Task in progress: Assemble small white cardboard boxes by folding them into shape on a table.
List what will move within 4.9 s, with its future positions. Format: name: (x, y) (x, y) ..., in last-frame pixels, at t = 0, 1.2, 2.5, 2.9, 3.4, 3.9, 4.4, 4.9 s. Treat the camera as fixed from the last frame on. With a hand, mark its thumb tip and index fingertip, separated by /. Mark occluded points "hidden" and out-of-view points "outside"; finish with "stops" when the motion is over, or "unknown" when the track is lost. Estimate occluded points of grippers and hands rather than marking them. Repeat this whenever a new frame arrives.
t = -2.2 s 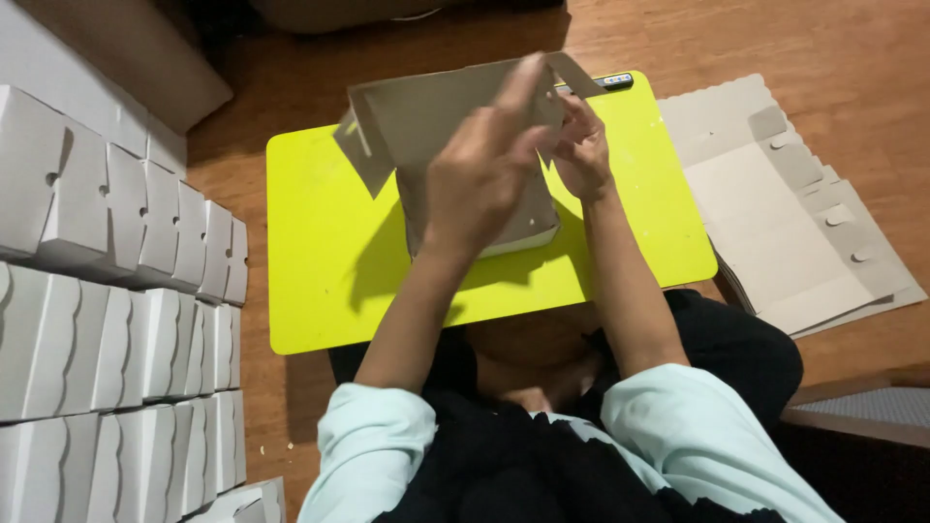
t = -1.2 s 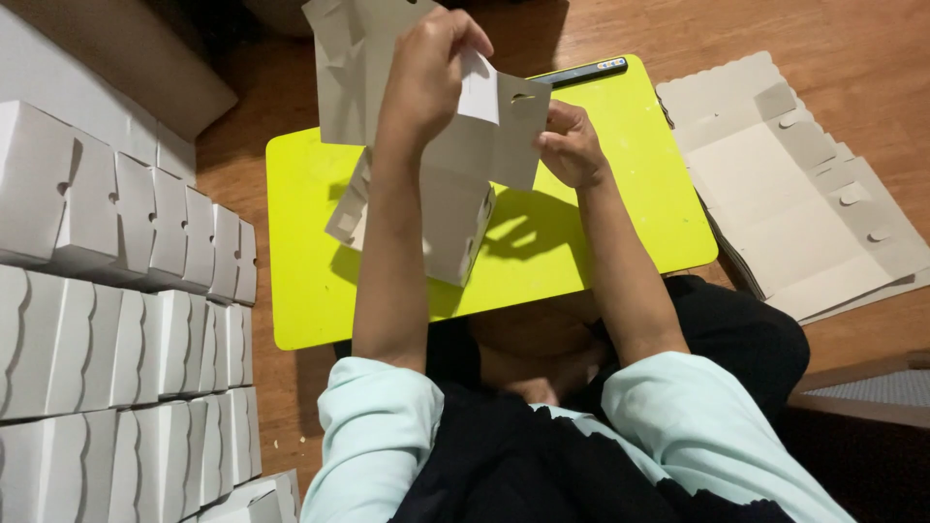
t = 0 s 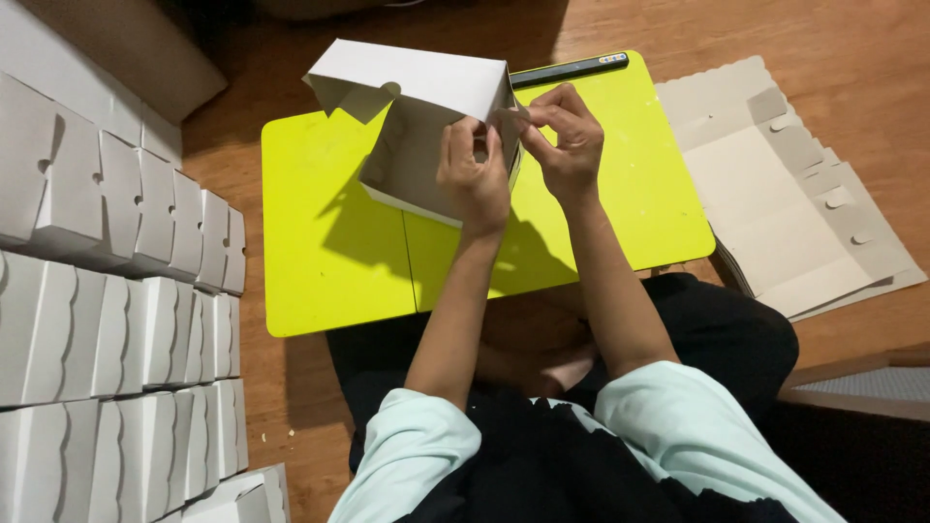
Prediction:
white cardboard box: (421, 134) (418, 135) (413, 152) (412, 153) (413, 156) (412, 158) (440, 156) (468, 161)
left hand: (491, 125)/(484, 128) (492, 129)/(492, 122) (500, 136)/(499, 129) (501, 137)/(498, 124) (506, 142)/(501, 122) (502, 153)/(496, 118) (479, 180)/(491, 153) (390, 182)/(368, 172)
right hand: (514, 118)/(513, 112) (514, 117)/(513, 113) (509, 122)/(511, 118) (510, 126)/(511, 115) (511, 128)/(513, 125) (504, 139)/(497, 116) (541, 106)/(539, 97) (565, 91)/(559, 89)

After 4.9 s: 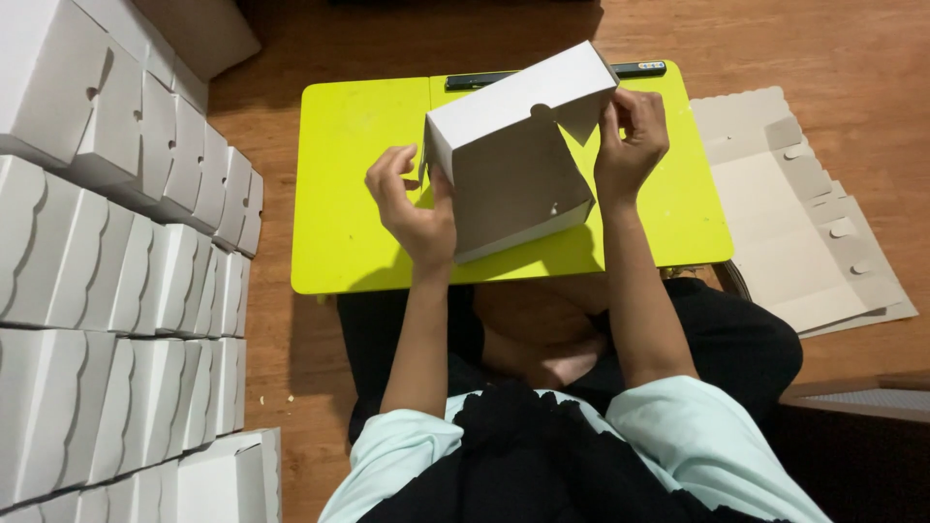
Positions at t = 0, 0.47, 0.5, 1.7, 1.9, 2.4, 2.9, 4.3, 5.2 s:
white cardboard box: (511, 153) (524, 149) (523, 146) (519, 134) (519, 132) (519, 123) (508, 123) (504, 153) (509, 139)
left hand: (435, 164)/(415, 150) (440, 165)/(440, 168) (440, 166)/(440, 169) (460, 164)/(456, 158) (459, 166)/(456, 161) (466, 168)/(456, 163) (432, 132)/(433, 122) (423, 157)/(425, 110) (450, 140)/(416, 111)
right hand: (612, 97)/(607, 93) (471, 176)/(479, 160) (472, 173)/(476, 159) (483, 166)/(472, 156) (478, 166)/(474, 157) (467, 180)/(464, 163) (541, 181)/(524, 162) (561, 135)/(566, 98) (583, 144)/(566, 103)

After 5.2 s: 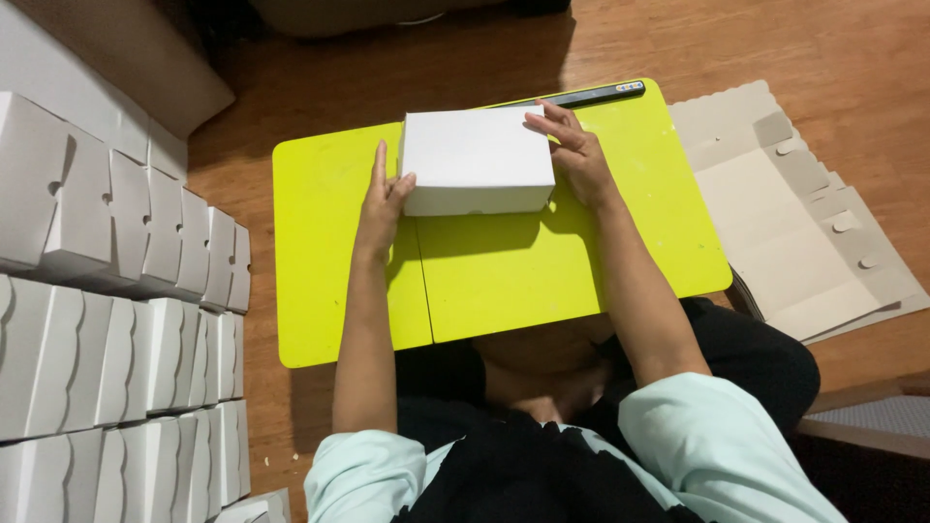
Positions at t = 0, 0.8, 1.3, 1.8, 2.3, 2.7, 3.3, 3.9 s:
white cardboard box: (477, 160) (477, 134) (478, 141) (487, 140) (478, 137) (472, 136) (480, 131) (485, 123)
left hand: (414, 170)/(380, 141) (379, 181)/(377, 143) (397, 182)/(392, 144) (421, 191)/(391, 140) (395, 174)/(391, 152) (395, 160)/(393, 152) (404, 147)/(394, 129) (396, 153)/(391, 130)
right hand: (554, 155)/(531, 117) (575, 115)/(566, 85) (558, 127)/(553, 97) (567, 109)/(548, 124) (552, 118)/(538, 118) (546, 128)/(542, 114) (554, 124)/(541, 112) (563, 127)/(546, 121)

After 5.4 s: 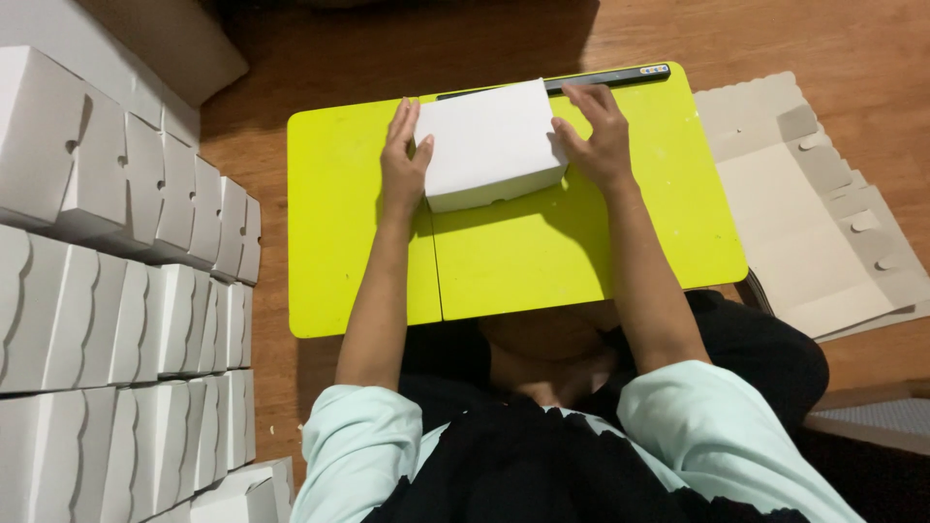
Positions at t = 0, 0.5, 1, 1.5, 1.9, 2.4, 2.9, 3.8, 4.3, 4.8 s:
white cardboard box: (488, 145) (496, 139) (486, 141) (488, 134) (471, 150) (424, 150) hidden hidden hidden hidden
left hand: (432, 138)/(415, 100) (437, 132)/(413, 103) (425, 124)/(401, 99) (443, 128)/(399, 86) (405, 146)/(398, 140) (414, 205)/(376, 171) (289, 203)/(241, 175) (190, 205)/(178, 175) (461, 173)/(452, 146) (458, 184)/(439, 151)
right hand: (557, 117)/(562, 85) (403, 169)/(416, 123) (516, 104)/(535, 62) (541, 95)/(548, 71) (527, 134)/(511, 103) (530, 143)/(488, 119) (504, 144)/(489, 129) (503, 156)/(488, 143) (455, 221)/(444, 184) (682, 160)/(693, 130)

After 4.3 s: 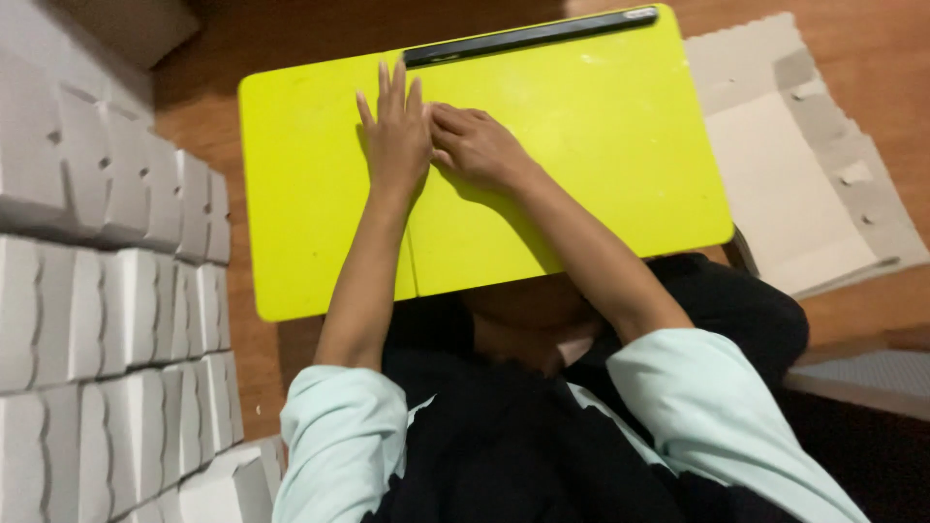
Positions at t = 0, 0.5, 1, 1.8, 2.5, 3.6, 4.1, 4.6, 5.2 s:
flat cardboard box blank: (788, 171) (788, 171) (788, 171) (788, 171) (785, 166) (796, 158) (804, 154) (854, 134) (446, 122)
left hand: (429, 106)/(417, 78) (426, 119)/(405, 85) (422, 113)/(403, 85) (413, 111)/(395, 79) (417, 111)/(401, 78) (420, 108)/(405, 76) (421, 109)/(405, 78) (422, 107)/(405, 74) (366, 97)/(327, 62)
right hand: (423, 153)/(410, 115) (655, 87)/(666, 55) (720, 225)/(723, 225) (697, 211)/(726, 221) (706, 222)/(718, 208) (722, 223)/(739, 208) (783, 193)/(773, 195) (899, 80)/(885, 83) (409, 178)/(423, 219)

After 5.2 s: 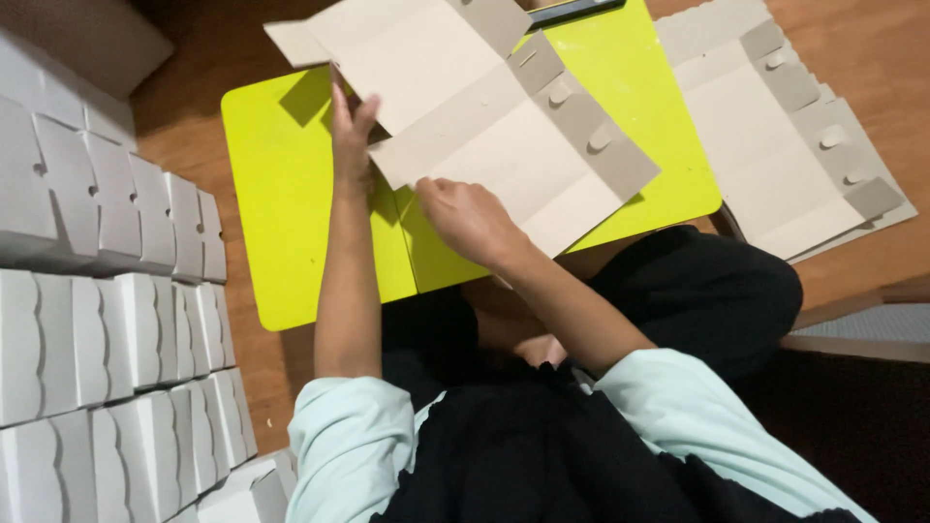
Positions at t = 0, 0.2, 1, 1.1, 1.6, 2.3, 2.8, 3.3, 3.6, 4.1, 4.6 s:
flat cardboard box blank: (472, 123) (470, 130) (460, 97) (461, 96) (466, 116) (480, 112) (474, 117) stops
left hand: (377, 96)/(334, 60) (374, 118)/(348, 63) (451, 139)/(428, 98) (447, 145)/(425, 100) (432, 153)/(426, 136) (419, 271)/(433, 255) (425, 233)/(424, 205) (504, 280)/(506, 225) (503, 297)/(501, 223) (461, 299)/(447, 228) (465, 296)/(453, 229)
right hand: (425, 180)/(438, 221) (437, 184)/(411, 177) (449, 111)/(442, 72) (451, 109)/(441, 74) (551, 196)/(542, 168) (591, 232)/(574, 227) (581, 195)/(579, 190) (545, 212)/(539, 197) (508, 305)/(497, 221) (534, 281)/(549, 195) (516, 299)/(523, 213)

